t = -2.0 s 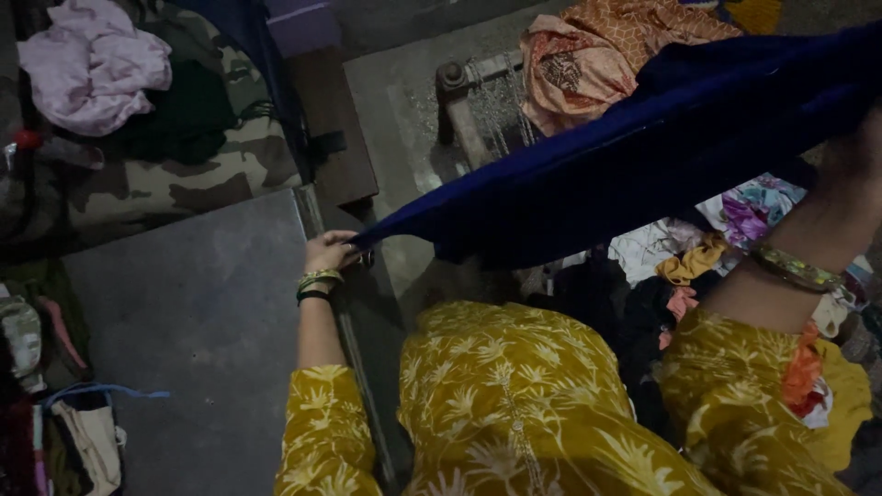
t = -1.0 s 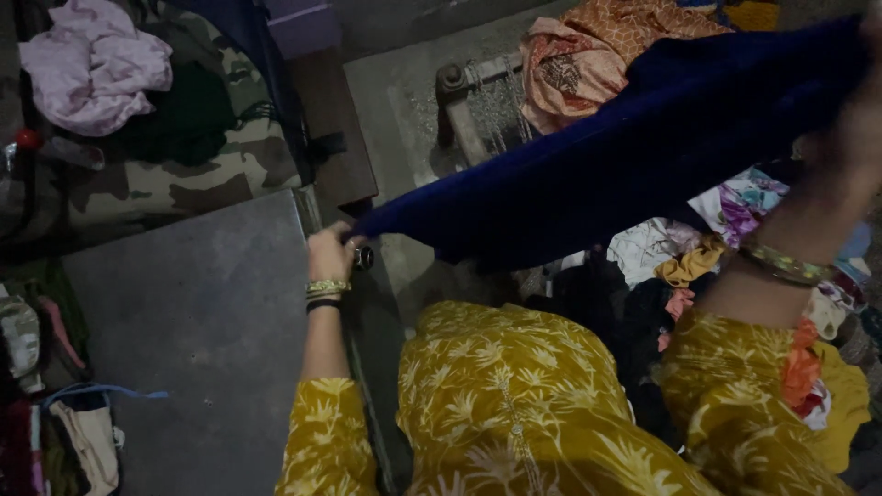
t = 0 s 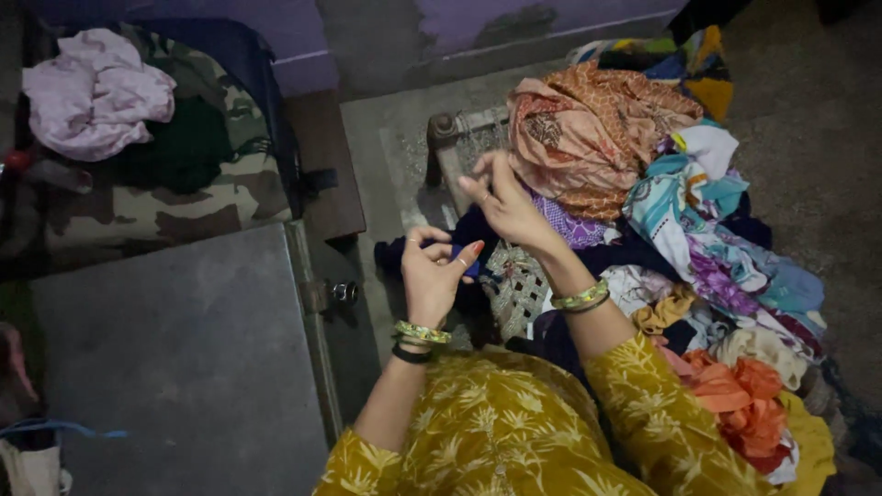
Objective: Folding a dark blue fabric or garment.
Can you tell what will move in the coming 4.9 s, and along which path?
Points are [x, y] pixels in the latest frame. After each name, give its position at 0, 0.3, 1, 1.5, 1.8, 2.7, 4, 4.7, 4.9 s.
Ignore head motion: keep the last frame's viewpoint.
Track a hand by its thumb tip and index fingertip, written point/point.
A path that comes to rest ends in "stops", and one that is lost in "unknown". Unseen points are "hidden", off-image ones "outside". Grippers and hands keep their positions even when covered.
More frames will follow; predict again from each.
dark blue fabric: [469, 241] [468, 229] [474, 231] [475, 241] [479, 246] [473, 242] [513, 223] [598, 167] [588, 166]
left hand: [476, 245]/[451, 236] [478, 243]/[442, 211] [475, 243]/[445, 203] [474, 244]/[454, 197] [468, 246]/[455, 195] [549, 271]/[537, 273] [524, 183]/[525, 167] [463, 196]/[440, 171] [458, 181]/[421, 156]
right hand: [468, 183]/[481, 169] [488, 222]/[487, 184] [494, 234]/[505, 216] [480, 257]/[489, 222] [500, 248]/[499, 222] [564, 177]/[620, 159] [562, 145]/[586, 129] [826, 73]/[816, 66] [839, 55]/[825, 47]

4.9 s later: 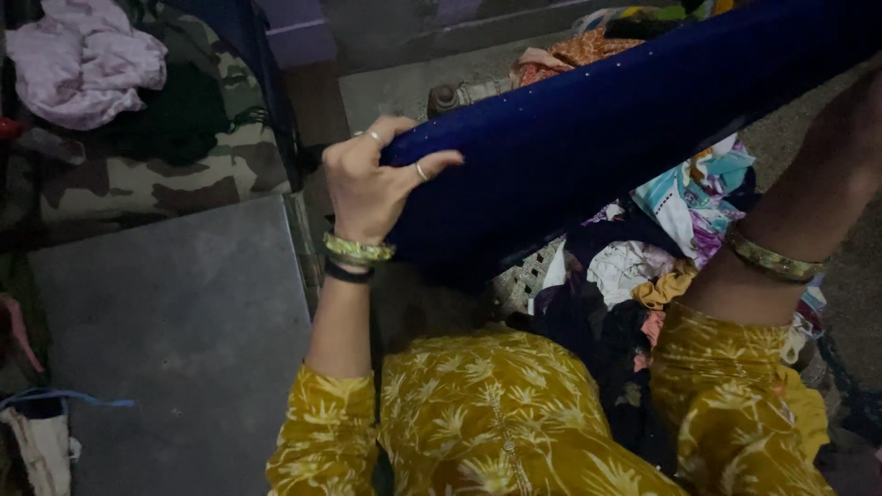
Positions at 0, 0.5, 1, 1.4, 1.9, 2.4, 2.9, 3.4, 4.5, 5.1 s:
dark blue fabric: [586, 145] [568, 166] [536, 207] [553, 217] [559, 229] [557, 231] [561, 229] [586, 216] [592, 216] [598, 218]
left hand: [453, 158]/[415, 131] [449, 237]/[436, 226] [466, 244]/[463, 220] [460, 253]/[455, 244] [480, 272]/[483, 259] [478, 273]/[475, 243] [481, 266]/[483, 244] [481, 265]/[478, 258] [491, 272]/[498, 253] [493, 277]/[498, 241]
right hand: [838, 33]/[824, 25] [745, 37]/[796, 18] [640, 113]/[702, 101] [713, 138]/[749, 112] [749, 139]/[734, 138] [757, 140]/[732, 150] [751, 144]/[740, 152] [760, 150]/[852, 141] [764, 173]/[855, 146] [775, 171]/[861, 150]

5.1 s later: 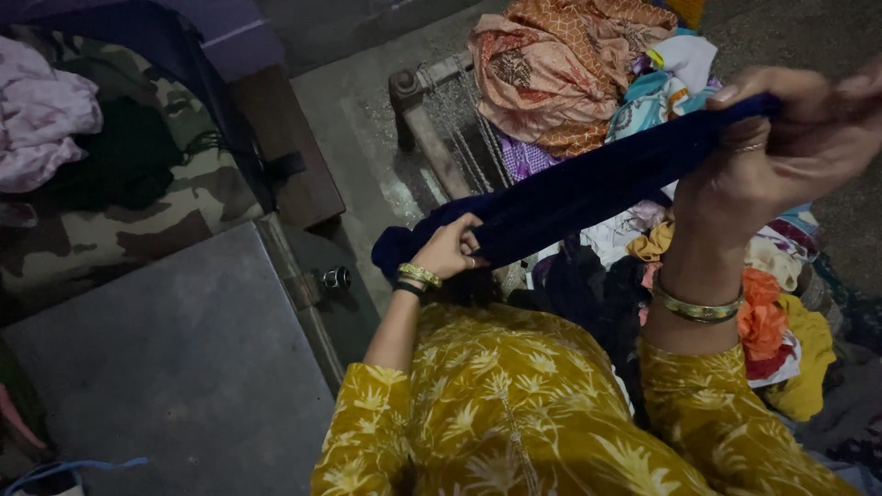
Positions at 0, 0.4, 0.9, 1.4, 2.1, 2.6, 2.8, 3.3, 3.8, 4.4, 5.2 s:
dark blue fabric: [572, 190] [574, 192] [534, 189] [450, 200] [391, 190] [447, 212] [428, 212] [474, 276] [541, 205] [549, 200] [557, 201]
left hand: [479, 263]/[479, 226] [450, 260]/[441, 240] [338, 212]/[335, 207] [148, 220]/[159, 233] [51, 247]/[59, 240] [365, 223]/[367, 222] [439, 246]/[443, 235] [459, 241]/[456, 233] [463, 276]/[462, 265] [459, 275]/[455, 264] [470, 281]/[474, 261]
right hand: [739, 120]/[823, 86] [768, 107]/[795, 86] [745, 63]/[818, 49] [699, 64]/[749, 51] [770, 22]/[776, 25] [547, 120]/[537, 109] [442, 225]/[431, 194] [498, 248]/[492, 230] [645, 161]/[640, 150] [697, 165]/[687, 126] [708, 162]/[693, 134]

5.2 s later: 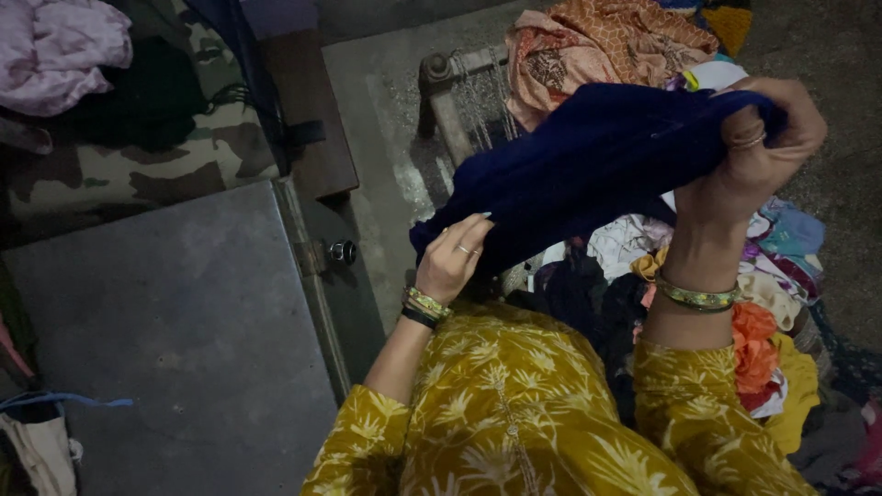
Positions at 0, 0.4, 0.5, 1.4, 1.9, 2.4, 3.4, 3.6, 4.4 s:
dark blue fabric: [579, 165] [579, 164] [579, 159] [533, 177] [473, 193] [492, 216] [551, 174] stops
left hand: [480, 244]/[486, 222] [473, 247]/[479, 234] [460, 247]/[467, 236] [278, 153]/[279, 153] [453, 186]/[452, 186] [479, 217]/[469, 202] [354, 204]/[353, 186] [374, 203]/[373, 200] [389, 225]/[392, 218]
right hand: [740, 130]/[728, 104] [733, 133]/[721, 103] [739, 129]/[729, 104] [783, 85]/[778, 84] [508, 139]/[528, 107] [521, 193]/[544, 194] [731, 109]/[739, 138] [726, 110]/[736, 141] [717, 118]/[725, 139]

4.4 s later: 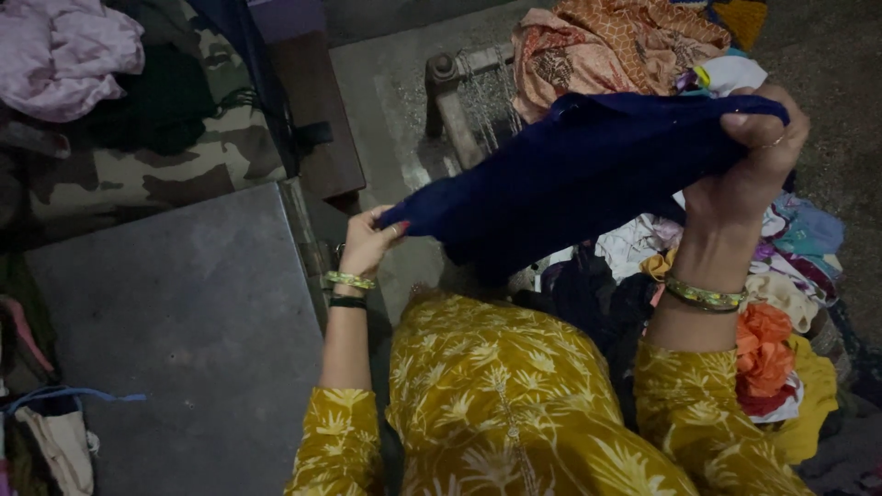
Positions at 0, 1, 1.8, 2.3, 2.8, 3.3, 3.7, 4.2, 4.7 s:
dark blue fabric: [565, 176] [578, 180] [564, 186] [563, 186] [565, 188] [562, 183] [561, 183] [552, 187] [551, 188]
left hand: [400, 221]/[403, 214] [399, 223]/[419, 223] [397, 238]/[392, 234] [426, 242]/[418, 232] [418, 230]/[418, 234] [408, 238]/[400, 210] [396, 243]/[400, 222] [374, 223]/[370, 217] [371, 239]/[368, 227]
right hand: [736, 119]/[744, 140] [721, 128]/[731, 160] [689, 155]/[699, 169] [678, 153]/[688, 166] [676, 150]/[687, 171] [680, 142]/[686, 165] [674, 150]/[685, 166] [685, 147]/[692, 160] [669, 140]/[673, 152]

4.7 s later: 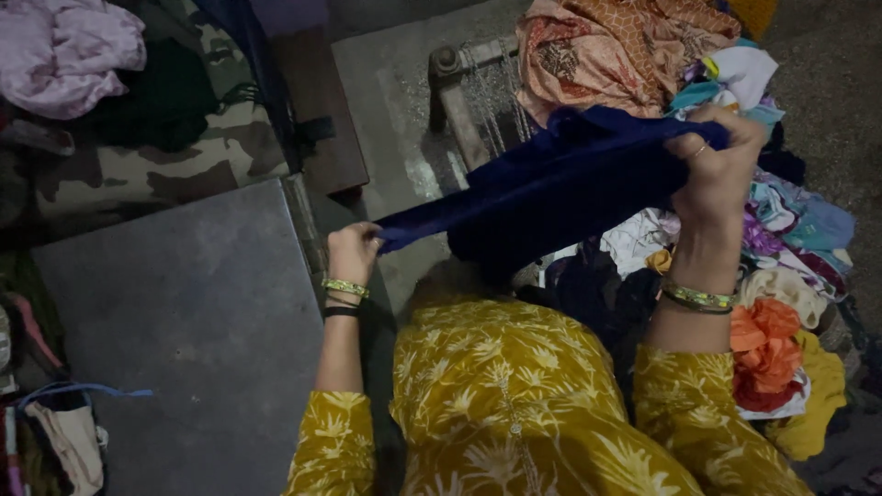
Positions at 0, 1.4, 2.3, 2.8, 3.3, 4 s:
dark blue fabric: [558, 186] [546, 181] [507, 186] [505, 163] [515, 140] [532, 141]
left hand: [379, 236]/[376, 224] [407, 227]/[401, 209] [243, 165]/[268, 157] [162, 149]/[180, 127] [207, 140]/[192, 100] [374, 248]/[373, 230]
right hand: [680, 137]/[685, 149] [682, 142]/[686, 161] [698, 139]/[693, 121] [765, 78]/[759, 69] [766, 58]/[771, 49] [671, 70]/[669, 48]

